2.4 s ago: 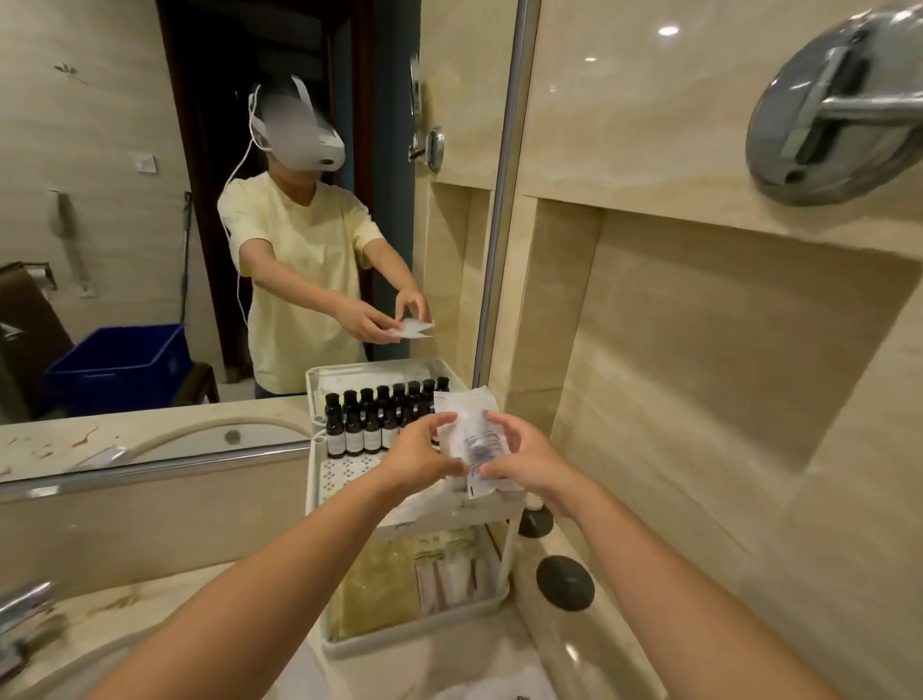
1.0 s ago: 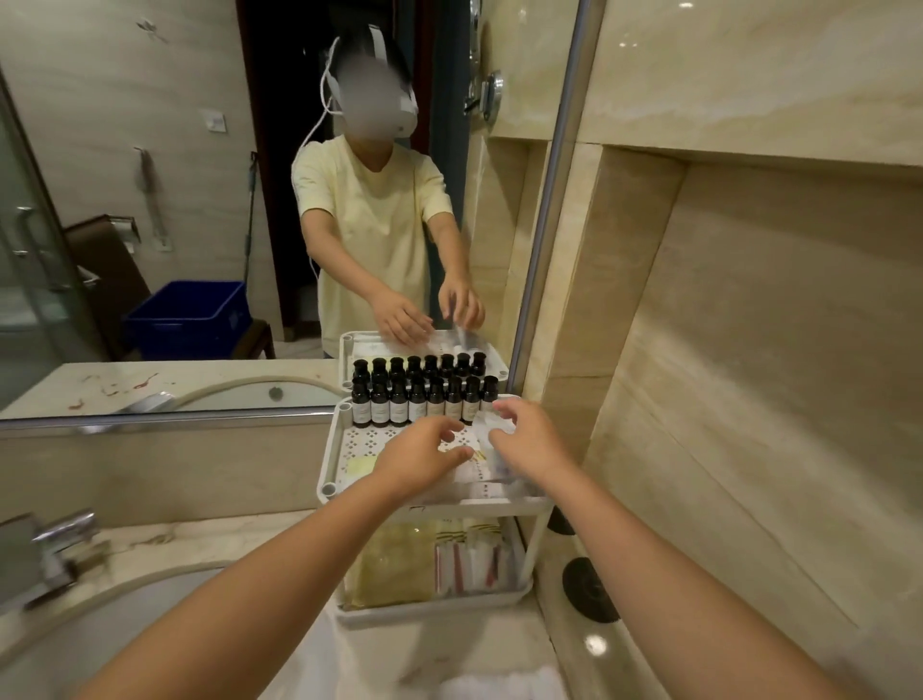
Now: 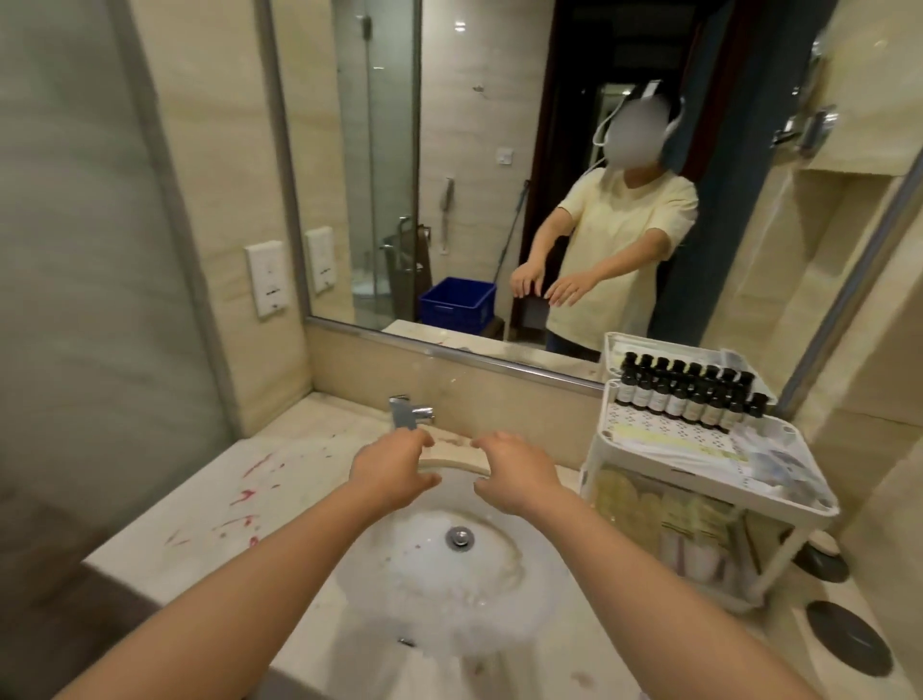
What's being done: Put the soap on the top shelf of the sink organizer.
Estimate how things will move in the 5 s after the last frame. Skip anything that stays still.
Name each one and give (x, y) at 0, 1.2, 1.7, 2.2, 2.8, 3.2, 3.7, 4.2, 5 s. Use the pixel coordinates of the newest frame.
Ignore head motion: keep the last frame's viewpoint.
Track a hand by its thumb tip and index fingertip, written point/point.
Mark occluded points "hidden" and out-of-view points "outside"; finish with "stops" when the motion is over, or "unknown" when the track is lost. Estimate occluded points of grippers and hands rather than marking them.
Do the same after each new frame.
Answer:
left hand: (442, 470)/(435, 436) outside outside unknown
right hand: (479, 477)/(471, 441) outside outside outside unknown

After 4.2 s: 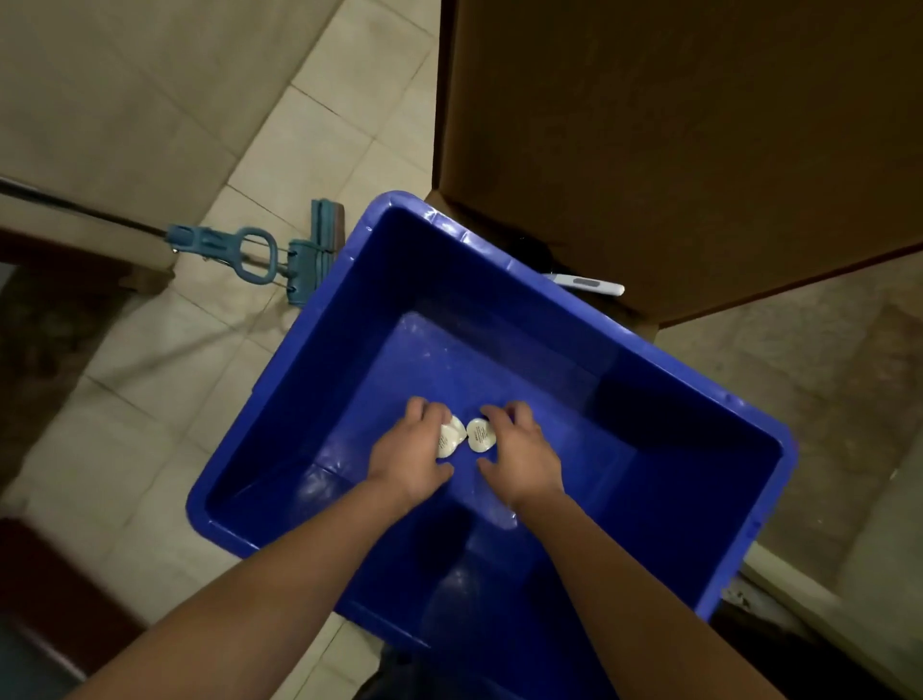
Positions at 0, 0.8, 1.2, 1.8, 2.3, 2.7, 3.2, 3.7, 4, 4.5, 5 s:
small heart-shaped soap: (444, 442) (436, 428) (437, 426) (454, 526) outside hidden hidden hidden hidden hidden hidden
small heart-shaped soap: (480, 434) (492, 431) (524, 425) (558, 536) outside hidden hidden hidden hidden hidden hidden
left hand: (448, 464)/(444, 420) (449, 436)/(437, 429) (463, 423)/(441, 426) (463, 493)/(496, 485) outside unknown
right hand: (487, 457)/(485, 409) (487, 433)/(492, 430) (498, 432)/(495, 433) (524, 583)/(532, 524) outside unknown

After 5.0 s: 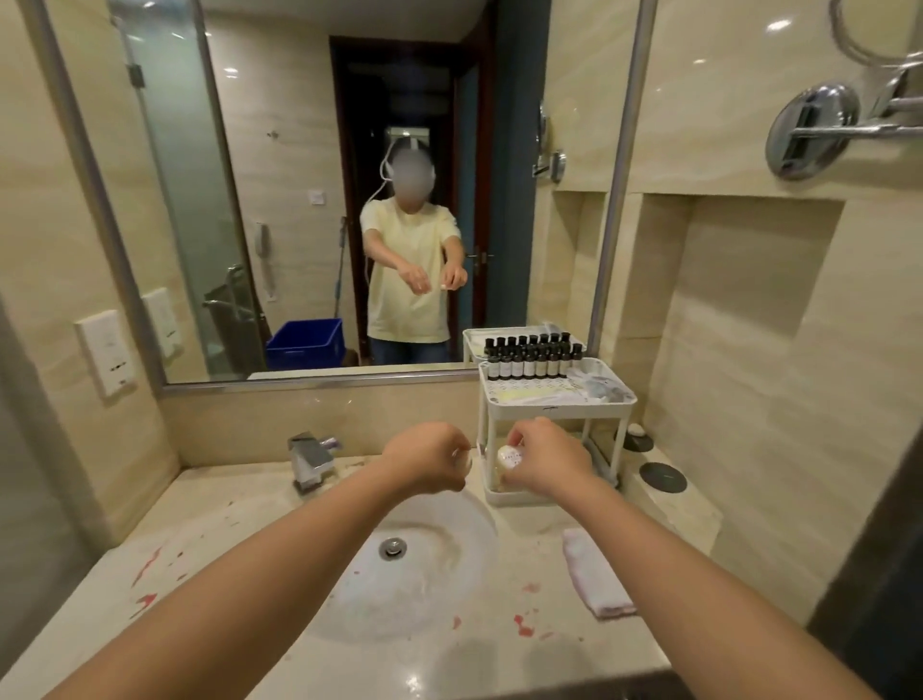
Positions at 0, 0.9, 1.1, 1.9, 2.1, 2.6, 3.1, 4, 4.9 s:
small heart-shaped soap: (466, 460) (509, 353) (510, 352) (506, 358) (507, 355) (503, 363) (498, 373) hidden hidden
small heart-shaped soap: (509, 456) (529, 371) (527, 368) (511, 374) (512, 372) (514, 380) (514, 380) hidden hidden
left hand: (463, 463)/(462, 460) (508, 380)/(505, 366) (505, 378)/(505, 363) (500, 381)/(499, 375) (500, 375)/(500, 366) (449, 384)/(440, 372) (312, 503)/(286, 485) unknown
right hand: (501, 475)/(506, 446) (519, 382)/(526, 367) (516, 377)/(524, 365) (502, 380)/(514, 377) (503, 374)/(509, 369) (458, 375)/(453, 362) (333, 484)/(318, 464) outside unknown

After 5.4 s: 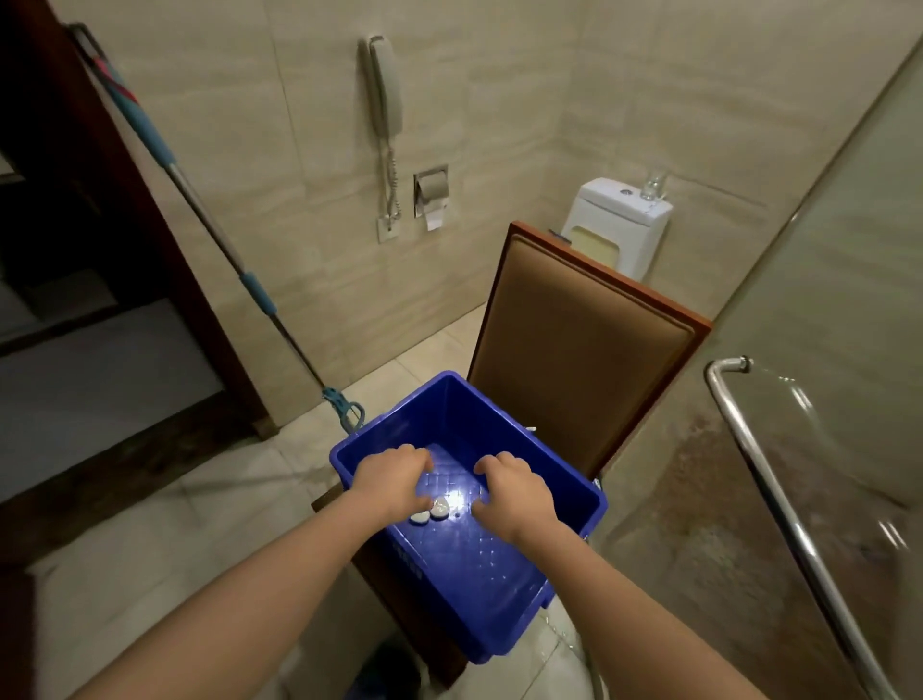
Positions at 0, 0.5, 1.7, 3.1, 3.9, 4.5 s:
small heart-shaped soap: (420, 515) (420, 515) (422, 506) (552, 482) outside hidden
small heart-shaped soap: (440, 508) (440, 508) (443, 512) (584, 525) outside hidden
left hand: (435, 495)/(431, 460) (419, 480)/(420, 463) (421, 513)/(420, 496) (548, 504)/(557, 492) outside unknown
right hand: (473, 493)/(477, 461) (453, 480)/(455, 463) (439, 520)/(446, 508) (565, 525)/(584, 524) outside unknown

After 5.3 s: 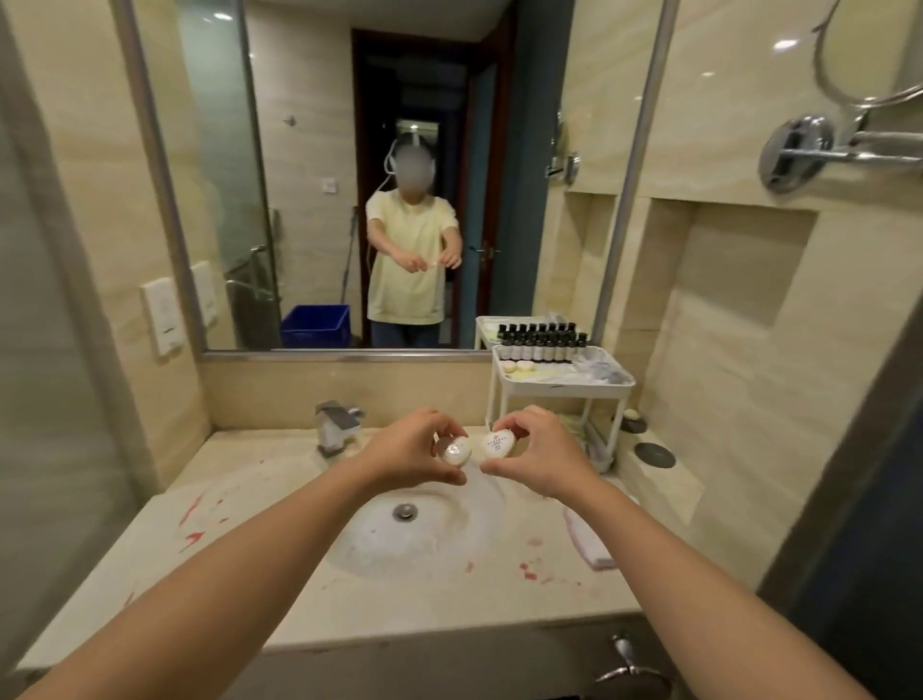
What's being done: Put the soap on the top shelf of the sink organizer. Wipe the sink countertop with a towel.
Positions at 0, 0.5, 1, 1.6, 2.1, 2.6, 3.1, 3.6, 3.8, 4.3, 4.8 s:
small heart-shaped soap: (456, 452) (502, 383) (523, 357) (540, 353) (544, 362) stops
small heart-shaped soap: (498, 445) (546, 388) (570, 356) (569, 348) (560, 364) stops
left hand: (467, 479)/(465, 439) (508, 400)/(510, 370) (532, 369)/(531, 342) (549, 357)/(546, 340) (552, 362)/(543, 357) (547, 366)/(535, 360) (546, 367)/(537, 362) (548, 358)/(541, 353) (551, 359)/(543, 347) (563, 382)/(554, 363) (581, 458)/(572, 434)
right hand: (480, 468)/(492, 436) (527, 394)/(542, 372) (555, 362)/(566, 341) (558, 350)/(566, 341) (553, 362)/(560, 355) (549, 367)/(560, 365) (550, 368)/(559, 363) (558, 359)/(560, 350) (562, 357)/(562, 347) (574, 381)/(573, 365) (597, 469)/(600, 445)

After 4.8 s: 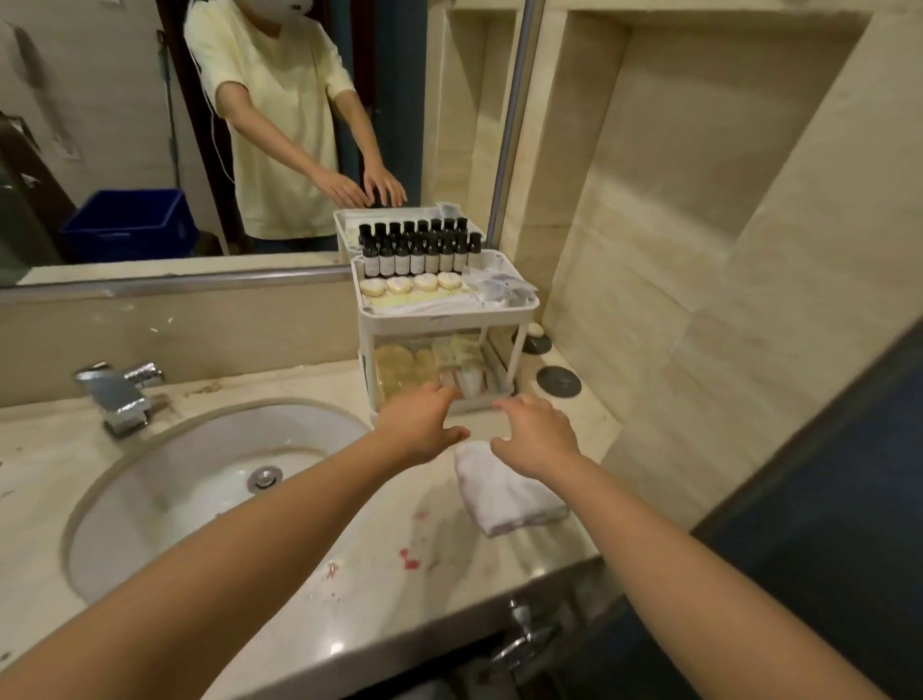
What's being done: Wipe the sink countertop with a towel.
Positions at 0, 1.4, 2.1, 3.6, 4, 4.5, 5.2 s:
folded white towel: (505, 488) (497, 491) (493, 492) (432, 555) (440, 495) (442, 462) (441, 500)
left hand: (470, 425)/(460, 387) (503, 477)/(486, 444) (502, 493)/(485, 454) (424, 571)/(410, 517) (437, 494)/(421, 454) (441, 450)/(425, 420) (440, 506)/(422, 469)
right hand: (491, 436)/(496, 398) (505, 480)/(503, 445) (506, 502)/(500, 459) (426, 578)/(428, 523) (441, 500)/(438, 459) (446, 465)/(440, 428) (443, 521)/(441, 477)

